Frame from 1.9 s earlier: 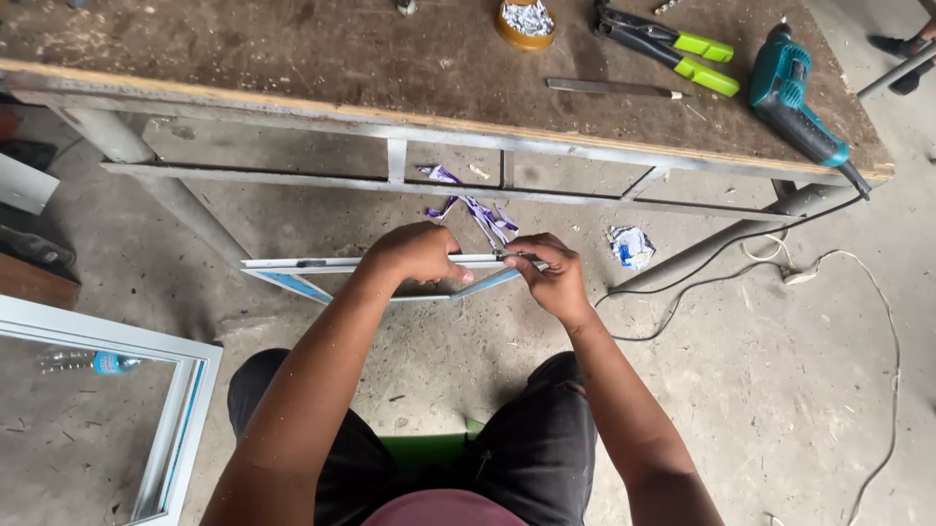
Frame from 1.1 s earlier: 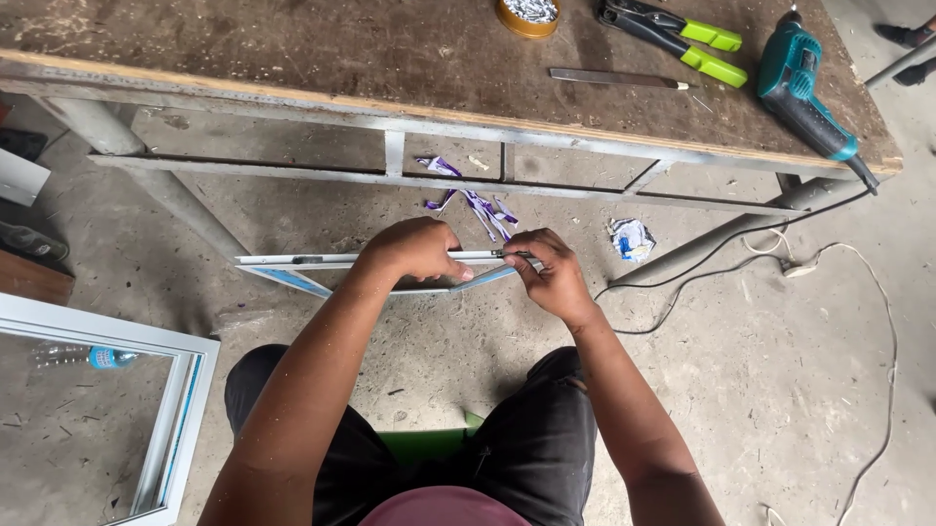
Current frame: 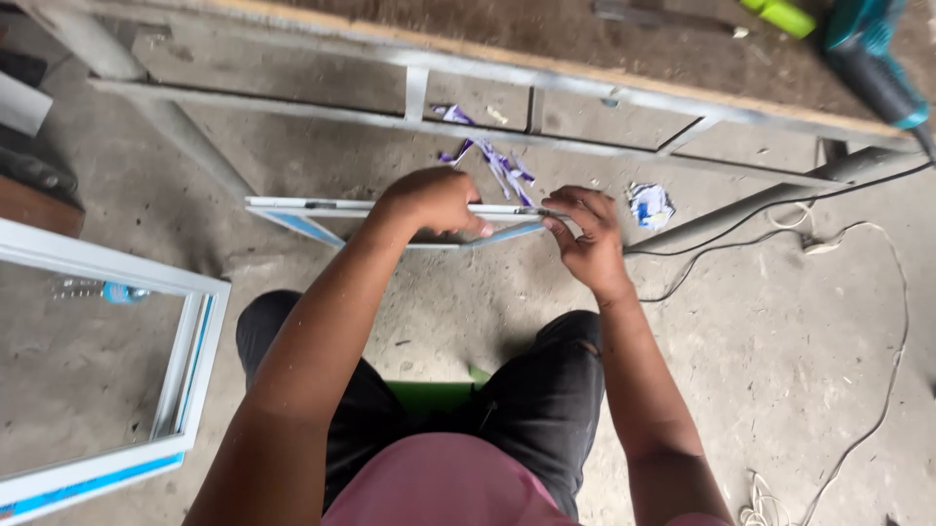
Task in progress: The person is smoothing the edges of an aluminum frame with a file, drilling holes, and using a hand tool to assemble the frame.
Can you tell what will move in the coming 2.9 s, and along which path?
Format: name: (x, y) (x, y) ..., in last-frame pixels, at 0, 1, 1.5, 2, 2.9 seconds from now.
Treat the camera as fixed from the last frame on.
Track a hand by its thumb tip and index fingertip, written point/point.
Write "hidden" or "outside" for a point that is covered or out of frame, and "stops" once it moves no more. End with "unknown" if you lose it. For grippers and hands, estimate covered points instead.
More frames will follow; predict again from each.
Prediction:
white aluminum frame with blue film: (395, 218) (427, 204) (421, 201) (402, 206) (402, 212)
teal corded electric drill: (870, 58) (898, 36) outside (819, 214) (705, 167)
left hand: (485, 234)/(463, 230) (540, 189)/(488, 209) (549, 187)/(486, 191) (532, 186)/(495, 202) (546, 191)/(484, 211)
right hand: (543, 216)/(545, 203) (798, 63)/outside (932, 91)/outside (811, 252)/(851, 176) (689, 208)/(745, 178)

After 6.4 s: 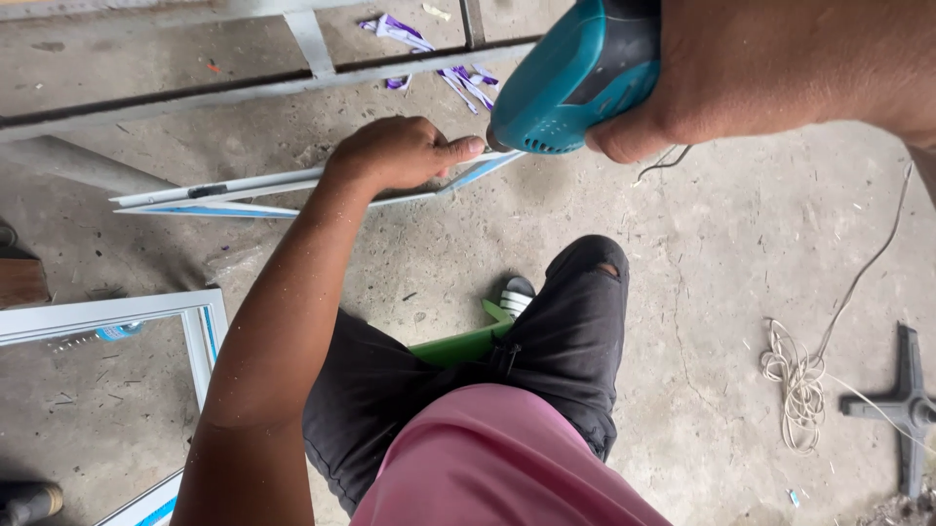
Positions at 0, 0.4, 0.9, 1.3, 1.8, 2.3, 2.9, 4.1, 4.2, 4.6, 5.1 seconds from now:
teal corded electric drill: (585, 76) (581, 87) outside outside outside outside stops
hand rivet gun with green handles: hidden hidden hidden hidden outside outside (605, 217) (594, 229) (585, 232) stops
left hand: (484, 142)/(442, 184) (478, 145)/(433, 188) (480, 152)/(434, 189) (481, 150)/(437, 187) (471, 161)/(406, 184) (476, 155)/(424, 187) (474, 148)/(431, 183) stops
right hand: (763, 182)/(830, 84) (587, 156)/(649, 74) unknown

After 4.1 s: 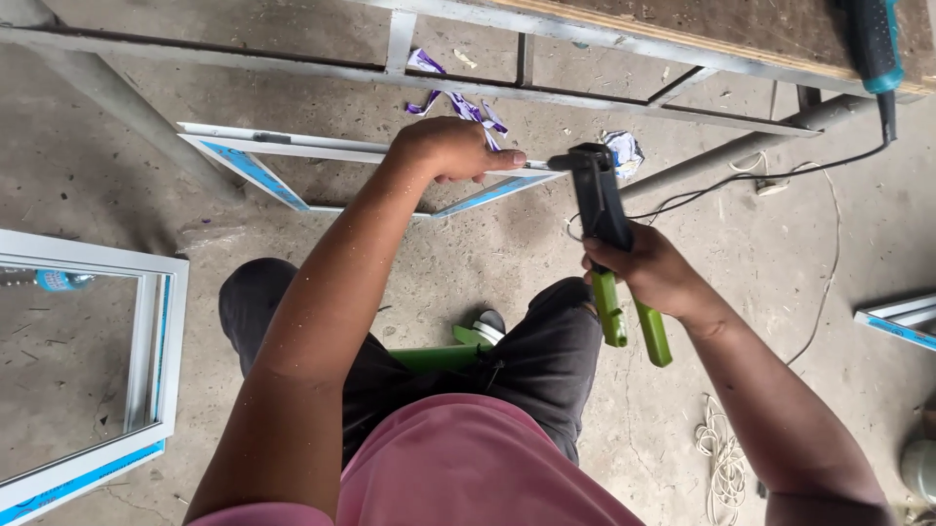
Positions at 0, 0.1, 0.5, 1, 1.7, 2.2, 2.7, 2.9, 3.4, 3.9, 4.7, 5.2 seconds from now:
white aluminum frame with blue film: (371, 167) (372, 165) (376, 170) (374, 164) (372, 164) (370, 166) (368, 171) (354, 185) (350, 192) (354, 194) (352, 189) (379, 184)
hand rivet gun with green handles: (611, 248) (603, 249) (607, 252) (603, 249) (616, 247) (606, 240) (608, 239) (610, 247) (634, 259) (595, 257) (594, 251) (610, 254)
left hand: (523, 156)/(472, 182) (524, 156)/(473, 181) (526, 153)/(473, 180) (526, 154)/(473, 181) (522, 155)/(472, 182) (528, 150)/(476, 177) (527, 163)/(482, 180) (518, 174)/(473, 187) (513, 183)/(475, 201) (519, 187)/(479, 201) (510, 183)/(472, 204) (520, 177)/(477, 199)
right hand: (573, 246)/(585, 261) (565, 244)/(577, 261) (570, 241)/(583, 260) (559, 250)/(575, 266) (570, 243)/(586, 261) (572, 231)/(585, 254) (580, 241)/(589, 249) (573, 255)/(594, 251) (597, 260)/(639, 273) (561, 265)/(591, 265) (560, 263)/(596, 260) (574, 269)/(581, 261)

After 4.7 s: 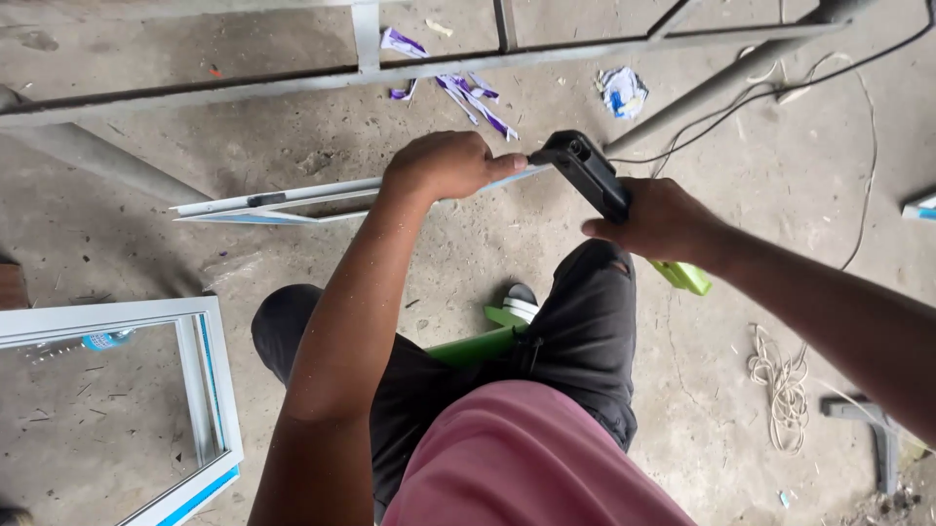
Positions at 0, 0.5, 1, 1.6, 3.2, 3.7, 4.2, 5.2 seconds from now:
white aluminum frame with blue film: (358, 196) (384, 183) (386, 181) (387, 193) (347, 120) (353, 120) (377, 108) (377, 108)
hand rivet gun with green handles: (622, 209) (640, 207) (634, 198) (643, 213) hidden (720, 337) (492, 207) (472, 207)
left hand: (520, 159)/(483, 187) (529, 149)/(487, 181) (535, 159)/(490, 189) (549, 168)/(498, 194) (490, 75)/(508, 67) (516, 79)/(518, 85) outside outside
right hand: (588, 231)/(626, 219) (605, 236)/(610, 224) (600, 235)/(630, 226) (602, 244)/(627, 252) unknown

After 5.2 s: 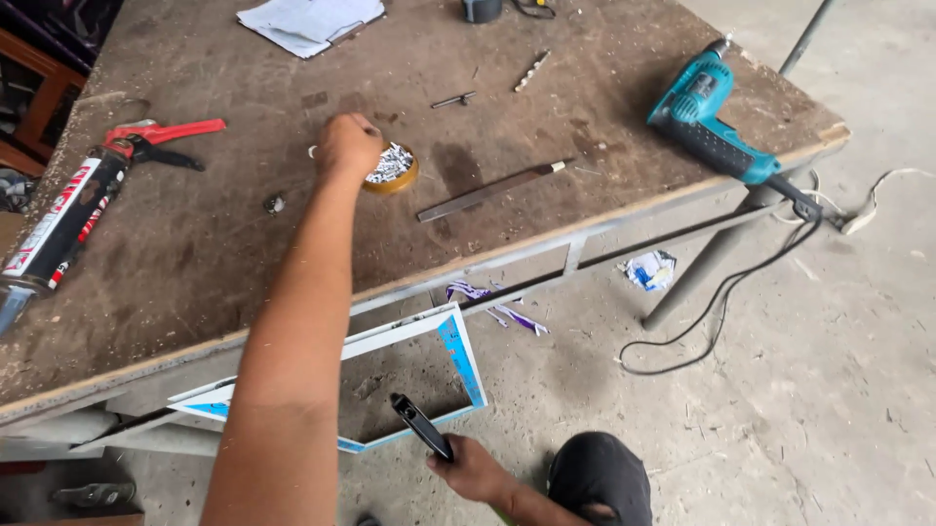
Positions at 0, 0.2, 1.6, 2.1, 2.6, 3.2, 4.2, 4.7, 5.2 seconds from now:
white aluminum frame with blue film: (358, 377) (358, 377) (358, 377) (344, 383) (344, 427) (362, 441) (362, 446) (352, 456) (355, 452)
teal corded electric drill: (705, 117) (705, 117) (705, 117) (705, 117) hidden hidden (613, 342) (584, 341) (583, 333)
hand rivet gun with green handles: (446, 450) (439, 444) (492, 445) (595, 235) (515, 213) stops
left hand: (372, 140)/(377, 141) (339, 132)/(352, 129) (472, 381)/(475, 370) (400, 358)/(373, 323) (408, 398)/(391, 394) (416, 437)/(404, 430) (434, 436)/(410, 433) (434, 437)/(405, 445) (437, 434)/(410, 437)
right hand: (427, 462)/(438, 465) (431, 463)/(445, 456) (502, 432)/(507, 460) (599, 253)/(627, 228) (506, 213)/(512, 178) (764, 268)/(728, 231) (552, 426)/(550, 371) (495, 453)/(481, 357) (491, 451)/(466, 357)

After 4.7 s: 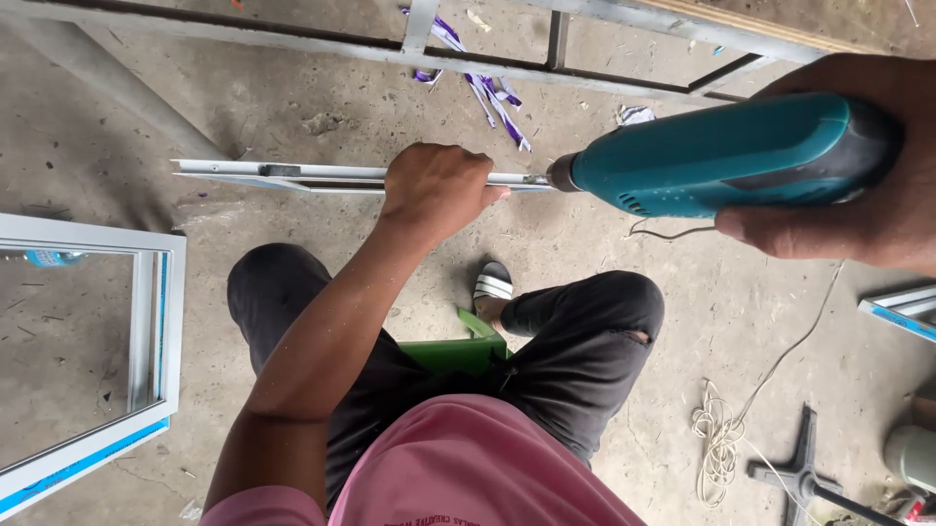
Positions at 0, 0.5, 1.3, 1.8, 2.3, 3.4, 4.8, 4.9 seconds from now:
white aluminum frame with blue film: (366, 180) (367, 177) (370, 176) (369, 180) (395, 151) (396, 142) (371, 163) (371, 162)
teal corded electric drill: (731, 158) (740, 150) (746, 150) (712, 166) outside hidden outside outside
hand rivet gun with green handles: outside outside outside outside outside (847, 78) (623, 243) (613, 238)
left hand: (504, 193)/(465, 190) (507, 192)/(468, 183) (507, 191)/(466, 181) (504, 200)/(468, 189) (509, 169)/(466, 171) (501, 159)/(462, 151) (566, 121)/(587, 91) (573, 123)/(589, 95)
right hand: (729, 229)/(756, 119) (733, 225)/(749, 109) (717, 224)/(733, 106) (714, 239)/(706, 117) outside (813, 79)/(799, 79) (622, 269)/(617, 250) (614, 270)/(611, 276)

